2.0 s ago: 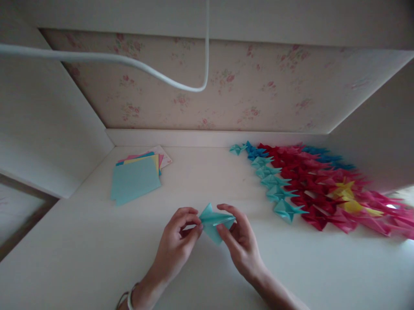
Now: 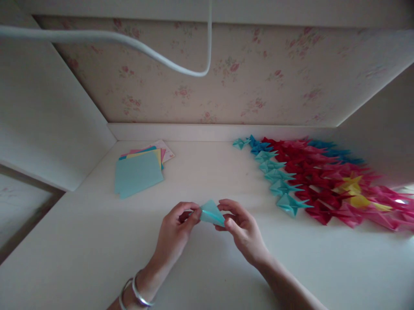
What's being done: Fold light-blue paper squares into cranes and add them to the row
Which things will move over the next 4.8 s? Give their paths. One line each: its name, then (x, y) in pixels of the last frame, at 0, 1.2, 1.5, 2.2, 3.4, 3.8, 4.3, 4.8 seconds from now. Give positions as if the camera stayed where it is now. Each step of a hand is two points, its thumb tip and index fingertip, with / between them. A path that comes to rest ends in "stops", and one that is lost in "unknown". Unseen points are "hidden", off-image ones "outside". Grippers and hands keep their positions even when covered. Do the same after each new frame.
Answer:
light-blue origami piece: (212, 214) (217, 216) (218, 218) (209, 230) (201, 228) (209, 217) (210, 213) (214, 213)
left hand: (200, 211)/(199, 209) (212, 223)/(207, 197) (214, 225)/(221, 215) (209, 228)/(218, 214) (203, 212)/(202, 209) (205, 212)/(209, 209) (208, 219)/(206, 204) (209, 227)/(215, 213)
right hand: (224, 219)/(220, 204) (214, 224)/(216, 211) (214, 225)/(217, 208) (219, 233)/(209, 218) (210, 234)/(204, 224) (215, 219)/(214, 216) (216, 217)/(214, 209) (220, 221)/(219, 209)

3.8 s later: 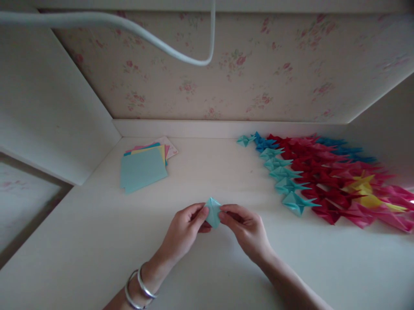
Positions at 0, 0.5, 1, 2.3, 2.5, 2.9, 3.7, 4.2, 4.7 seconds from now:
light-blue origami piece: (213, 213) (214, 209) (218, 209) (216, 217) (218, 219) (217, 220) (209, 207) stops
left hand: (209, 209)/(212, 205) (212, 215)/(210, 200) (213, 223)/(219, 210) (210, 219)/(217, 213) (211, 217)/(215, 209) (210, 215)/(213, 206) (204, 209)/(205, 206) (207, 213)/(208, 209) (205, 211)/(208, 209)
right hand: (219, 215)/(218, 212) (220, 214)/(218, 205) (225, 217)/(224, 206) (225, 220)/(221, 221) (225, 220)/(222, 218) (223, 215)/(224, 214) (221, 211)/(218, 208) (222, 211)/(222, 209) (221, 214)/(221, 215)

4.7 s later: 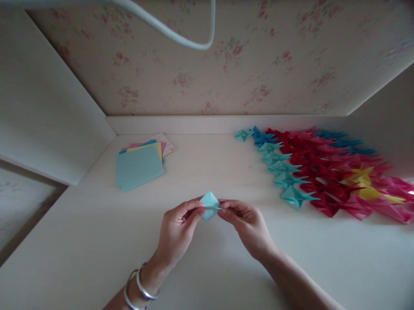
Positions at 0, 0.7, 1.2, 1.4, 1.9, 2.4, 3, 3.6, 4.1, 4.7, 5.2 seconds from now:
light-blue origami piece: (209, 206) (210, 209) (213, 210) (211, 211) (222, 220) (217, 213) (217, 219) (221, 221) (215, 215) (212, 224) (212, 216)
left hand: (203, 208)/(205, 206) (203, 206)/(204, 206) (204, 208)/(205, 198) (206, 208)/(209, 201) (214, 223)/(222, 211) (208, 214)/(214, 221) (210, 216)/(216, 213) (210, 221)/(214, 217) (213, 217)/(217, 224) (211, 216)/(214, 229) (208, 211)/(212, 221)
right hand: (219, 210)/(218, 212) (221, 207)/(220, 213) (223, 206)/(221, 206) (220, 208)/(219, 204) (222, 205)/(220, 204) (226, 203)/(218, 223) (225, 218)/(214, 213) (226, 227)/(220, 217) (219, 216)/(219, 228) (213, 222)/(211, 233) (215, 215)/(211, 229)

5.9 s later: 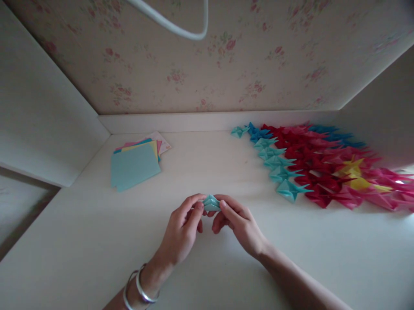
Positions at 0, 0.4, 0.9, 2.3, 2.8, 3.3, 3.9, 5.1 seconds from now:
light-blue origami piece: (212, 203) (211, 205) (210, 199) (209, 196) (209, 193) (207, 197) (212, 198) (211, 194)
left hand: (203, 204)/(207, 200) (205, 207)/(207, 209) (196, 199)/(198, 202) (197, 197)/(198, 201) (192, 193)/(194, 195) (195, 194)/(194, 190) (199, 199)/(198, 187) (189, 193)/(191, 194)
right hand: (221, 200)/(210, 202) (219, 204)/(213, 202) (221, 201)/(216, 204) (234, 188)/(229, 190) (233, 186)/(228, 189) (224, 190)/(221, 195) (227, 187)/(224, 191) (234, 186)/(229, 191)

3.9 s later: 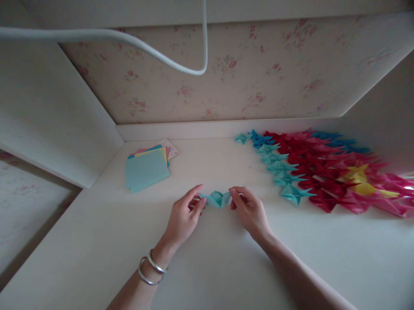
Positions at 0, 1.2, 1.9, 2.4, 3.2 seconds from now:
left hand: (206, 199)/(205, 189) (197, 194)/(198, 195) (202, 197)/(204, 194) (202, 202)/(206, 198) (199, 199)/(204, 198)

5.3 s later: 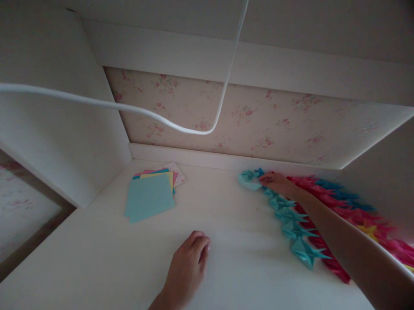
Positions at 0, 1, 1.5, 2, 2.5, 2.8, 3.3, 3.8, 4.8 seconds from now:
light-blue paper square: (150, 197) (150, 197) (150, 197) (150, 197) (150, 197) (150, 197) (151, 194) (200, 234) (225, 266)
left hand: (206, 245)/(214, 246) (207, 244)/(214, 246) (207, 245)/(214, 247) (207, 246)/(215, 249) (206, 245)/(214, 247) (167, 221)/(173, 212) (141, 210)/(144, 209) (176, 219)/(178, 219) (204, 267)/(206, 253)

